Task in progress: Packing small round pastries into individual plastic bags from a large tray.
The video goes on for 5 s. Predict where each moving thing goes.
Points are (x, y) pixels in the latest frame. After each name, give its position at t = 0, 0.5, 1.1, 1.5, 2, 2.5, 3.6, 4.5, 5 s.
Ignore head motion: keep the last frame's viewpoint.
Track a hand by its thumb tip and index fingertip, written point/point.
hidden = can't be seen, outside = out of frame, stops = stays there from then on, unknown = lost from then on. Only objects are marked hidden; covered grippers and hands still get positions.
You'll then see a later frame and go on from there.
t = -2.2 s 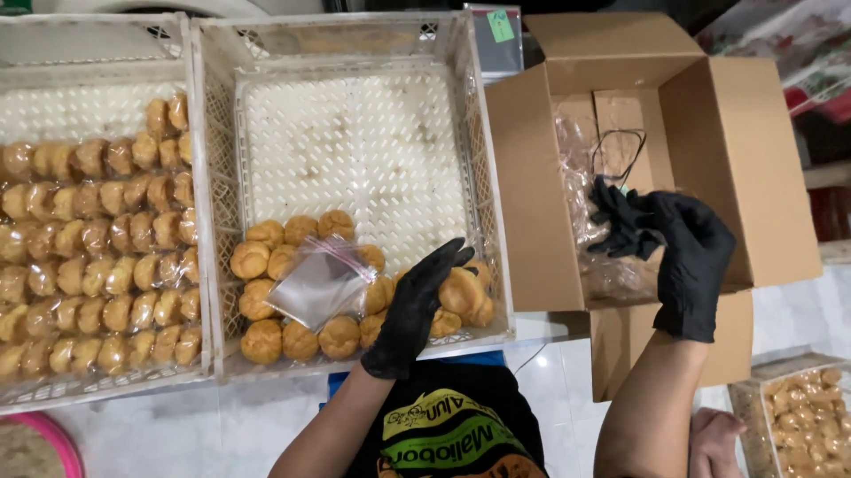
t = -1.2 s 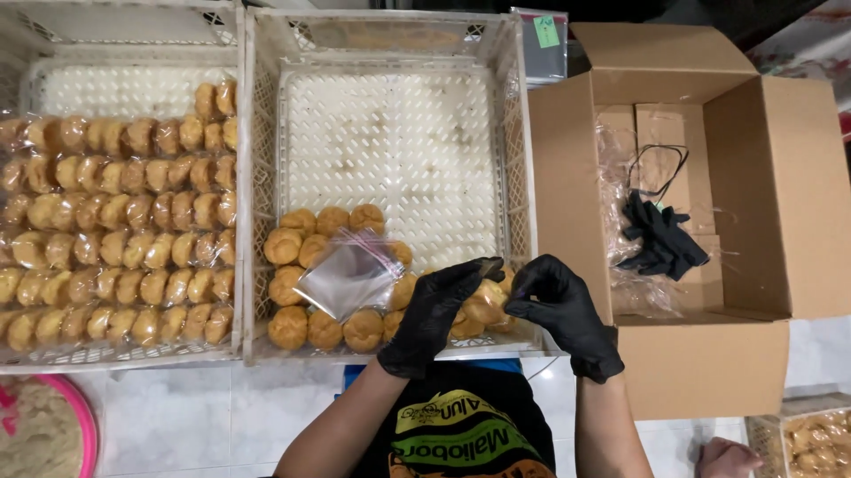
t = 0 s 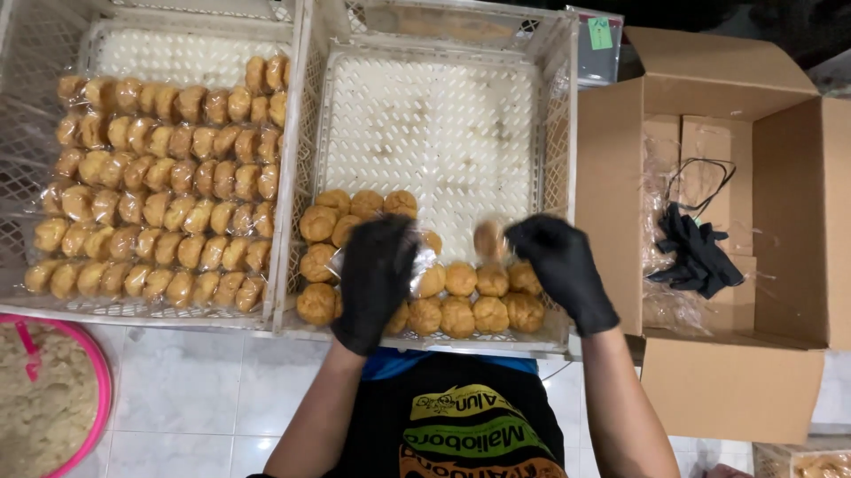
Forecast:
round pastry in clear bag: (488, 240) (489, 113) stops
round golden pastry: (492, 279) (490, 279) (492, 255) (457, 269) (425, 274) (493, 271) (531, 276) (507, 302) (516, 324)
small clear plastic bag: hidden hidden hidden hidden (341, 237) (457, 278) (497, 292) (505, 307) (522, 317)
left hand: (414, 249)/(415, 229) (361, 243)/(355, 223) (348, 237)/(342, 220) (361, 234)/(360, 221) (326, 232)/(317, 221) (460, 262)/(458, 235) (527, 300)/(521, 263) (538, 312)/(534, 261) (538, 311)/(539, 271)
right hand: (508, 239)/(512, 231) (490, 287)/(485, 259) (481, 272)/(484, 237) (453, 285)/(449, 243) (411, 287)/(407, 248) (492, 282)/(504, 244) (554, 276)/(561, 260) (538, 301)/(536, 303) (551, 272)/(564, 264)

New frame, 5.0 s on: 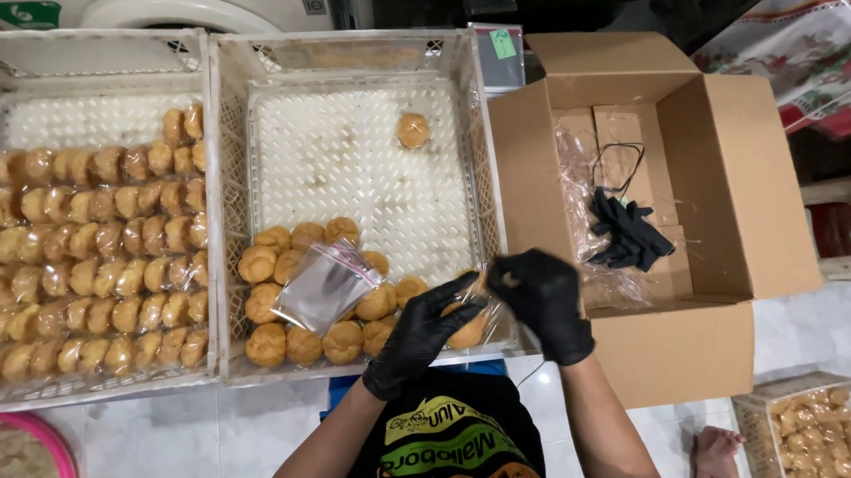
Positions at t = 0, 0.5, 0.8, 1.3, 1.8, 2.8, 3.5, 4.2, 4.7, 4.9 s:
round golden pastry: (464, 328) (446, 309) (451, 298) (451, 305) (449, 323) (423, 167) stops
round golden pastry: (472, 282) (472, 282) (472, 282) hidden hidden (461, 285) (420, 290) (435, 297) (473, 262) (473, 272)
small clear plastic bag: (472, 320) (453, 305) (451, 295) (450, 300) (451, 317) (423, 167) stops
small clear plastic bag: hidden hidden hidden hidden hidden hidden (316, 283) (395, 281) (424, 290) (440, 293)
left hand: (479, 311)/(474, 273) (445, 290)/(443, 258) (431, 282)/(438, 254) (426, 273)/(445, 262) (441, 333)/(423, 301) (321, 275)/(277, 246) (329, 287)/(317, 273) (402, 298)/(395, 261) (413, 294)/(420, 276) (442, 302)/(448, 281)
right hand: (487, 272)/(497, 262) (654, 191)/(663, 175) (563, 242)/(580, 224) (475, 291)/(472, 269) (465, 306)/(464, 275) (461, 290)/(457, 260) (420, 312)/(417, 270) (440, 317)/(444, 271) (473, 268)/(495, 232) (476, 264)/(496, 255)

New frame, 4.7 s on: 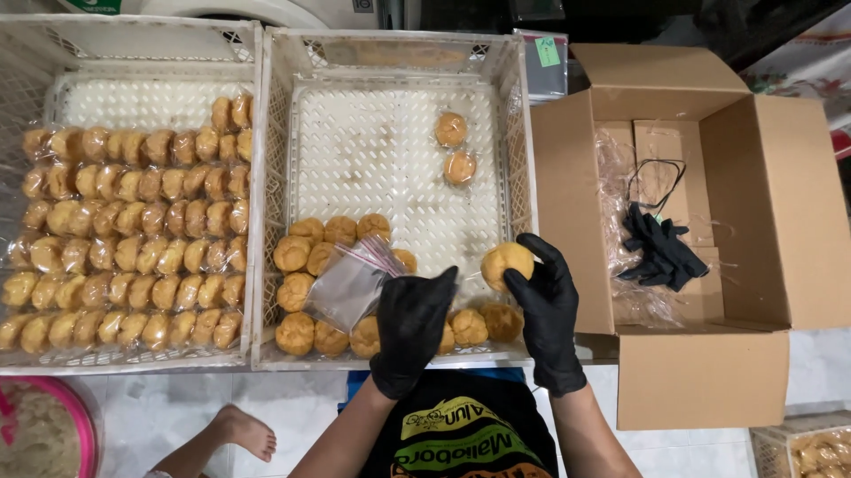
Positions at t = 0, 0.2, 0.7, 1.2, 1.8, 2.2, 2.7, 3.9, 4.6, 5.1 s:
round golden pastry: (507, 266) (507, 275) (494, 283) (492, 298) (475, 311) (500, 341) (506, 329) (497, 314) (483, 312) (479, 305)
small clear plastic bag: (459, 289) (477, 293) (490, 297) (495, 306) (482, 314) (506, 336) (512, 323) (499, 310) (482, 307) (478, 302)
left hand: (447, 292)/(456, 275) (475, 303)/(485, 283) (487, 310)/(473, 273) (498, 316)/(485, 274) (491, 308)/(487, 273) (502, 318)/(507, 291) (512, 317)/(512, 286) (488, 292)/(495, 257) (479, 280)/(487, 258) (473, 292)/(480, 268)
right hand: (507, 271)/(531, 237) (509, 268)/(531, 260) (509, 295)/(512, 272) (514, 306)/(506, 292) (503, 306)/(496, 295) (509, 299)/(514, 283) (513, 286)/(518, 273) (707, 221)/(714, 202) (512, 297)/(521, 275) (508, 290)/(506, 252)

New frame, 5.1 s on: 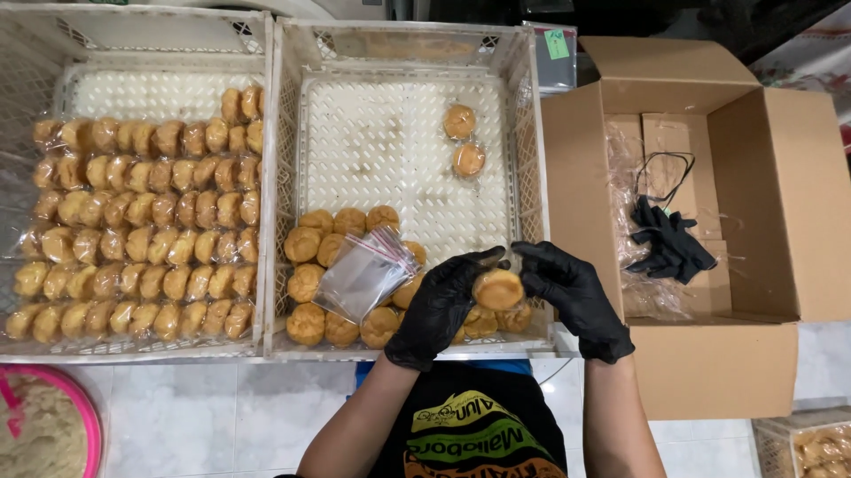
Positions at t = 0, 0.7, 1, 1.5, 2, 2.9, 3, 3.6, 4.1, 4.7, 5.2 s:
round golden pastry: (497, 288) (502, 302) (483, 303) (473, 83) stops
round golden pastry: hidden hidden hidden (497, 296) (488, 292) (466, 284) (464, 288) (499, 248) (482, 263) (484, 278) (496, 311)
small clear plastic bag: (497, 284) (500, 298) (483, 302) (473, 83) stops
small clear plastic bag: hidden hidden hidden hidden hidden (398, 264) (420, 272) (446, 263) (465, 279) (480, 287) (496, 308)
left hand: (485, 280)/(492, 256) (491, 306)/(474, 272) (444, 285)/(447, 268) (362, 265)/(340, 224) (328, 265)/(335, 244) (401, 274)/(390, 256) (415, 277)/(406, 257) (433, 264)/(425, 249) (468, 282)/(467, 258) (489, 291)/(489, 263) (502, 289)/(497, 255)
right hand: (520, 278)/(518, 240) (518, 284)/(521, 247) (495, 293)/(493, 279) (496, 302)/(496, 270) (503, 313)/(502, 280) (466, 294)/(458, 245) (462, 298)/(454, 250) (510, 243)/(516, 219) (503, 255)/(503, 242) (505, 290)/(501, 271) (512, 275)/(500, 275)

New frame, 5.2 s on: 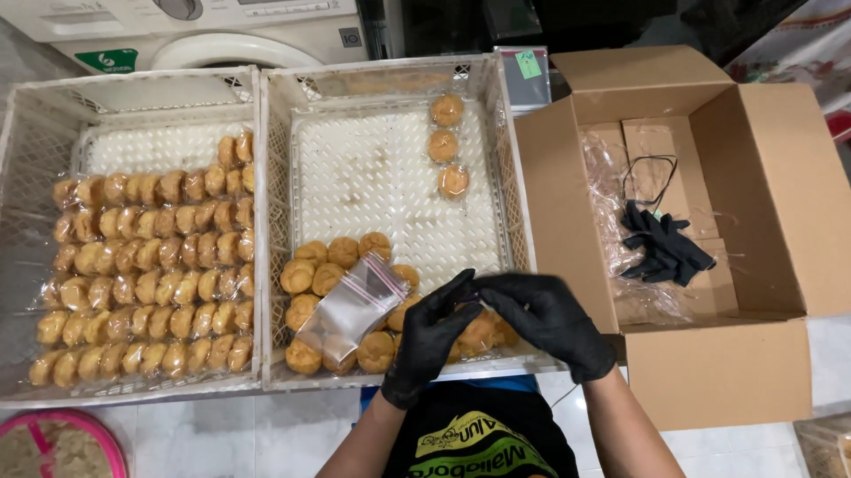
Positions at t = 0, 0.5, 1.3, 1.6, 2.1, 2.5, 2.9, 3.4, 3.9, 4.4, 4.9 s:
round golden pastry: (476, 329) (488, 344) (496, 349) (476, 325) (470, 311) (479, 314) (477, 320) (468, 334) (447, 180) (406, 143) (406, 143)
round golden pastry: (498, 331) (498, 331) (498, 331) (498, 331) (498, 331) (498, 331) (498, 331) (498, 331) (498, 331) (501, 327) (462, 279)
small clear plastic bag: (476, 327) (487, 336) (497, 347) (477, 322) (470, 305) (480, 312) (477, 316) (467, 330) (447, 180) (406, 143) (406, 143)
left hand: (482, 307)/(474, 274) (498, 322)/(496, 285) (506, 328)/(506, 287) (467, 300)/(471, 263) (458, 290)/(461, 262) (459, 283)/(471, 265) (454, 293)/(462, 275) (467, 345)/(452, 301) (351, 308)/(324, 282) (328, 303)/(322, 299) (307, 316)/(299, 311)
right hand: (487, 293)/(476, 294) (494, 295)/(504, 288) (507, 302)/(519, 298) (664, 237)/(665, 253) (680, 224)/(677, 219) (497, 307)/(505, 282) (502, 301)/(492, 288) (487, 324)/(485, 279) (460, 269)/(463, 252) (504, 347)/(493, 316) (465, 296)/(455, 252)

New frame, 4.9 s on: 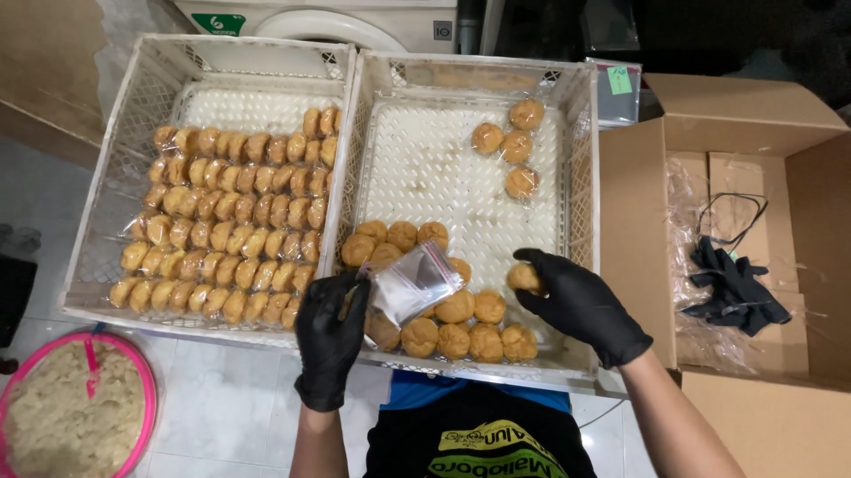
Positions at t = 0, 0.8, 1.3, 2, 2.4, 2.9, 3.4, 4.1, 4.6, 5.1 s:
round golden pastry: (524, 278) (496, 285) (503, 292) (493, 309) (504, 335) (525, 344) (521, 333) (525, 321) (517, 322) (522, 355)
small clear plastic bag: (376, 297) (470, 296) (486, 311) (490, 319) (504, 338) (525, 337) (520, 331) (524, 319) (516, 317) (517, 349)
left hand: (367, 286)/(361, 279) (478, 299)/(481, 283) (497, 318)/(476, 281) (519, 320)/(501, 280) (543, 348)/(527, 304) (542, 326)/(535, 286) (522, 308)/(527, 274) (518, 294)/(532, 276) (509, 301)/(524, 290) (507, 342)/(510, 308)
right hand: (520, 296)/(517, 252) (517, 285)/(520, 268) (512, 309)/(526, 273) (528, 315)/(515, 301) (543, 338)/(534, 336) (534, 304)/(541, 284) (778, 279)/(768, 272) (547, 327)/(564, 311) (539, 311)/(545, 293) (548, 335)/(539, 348)

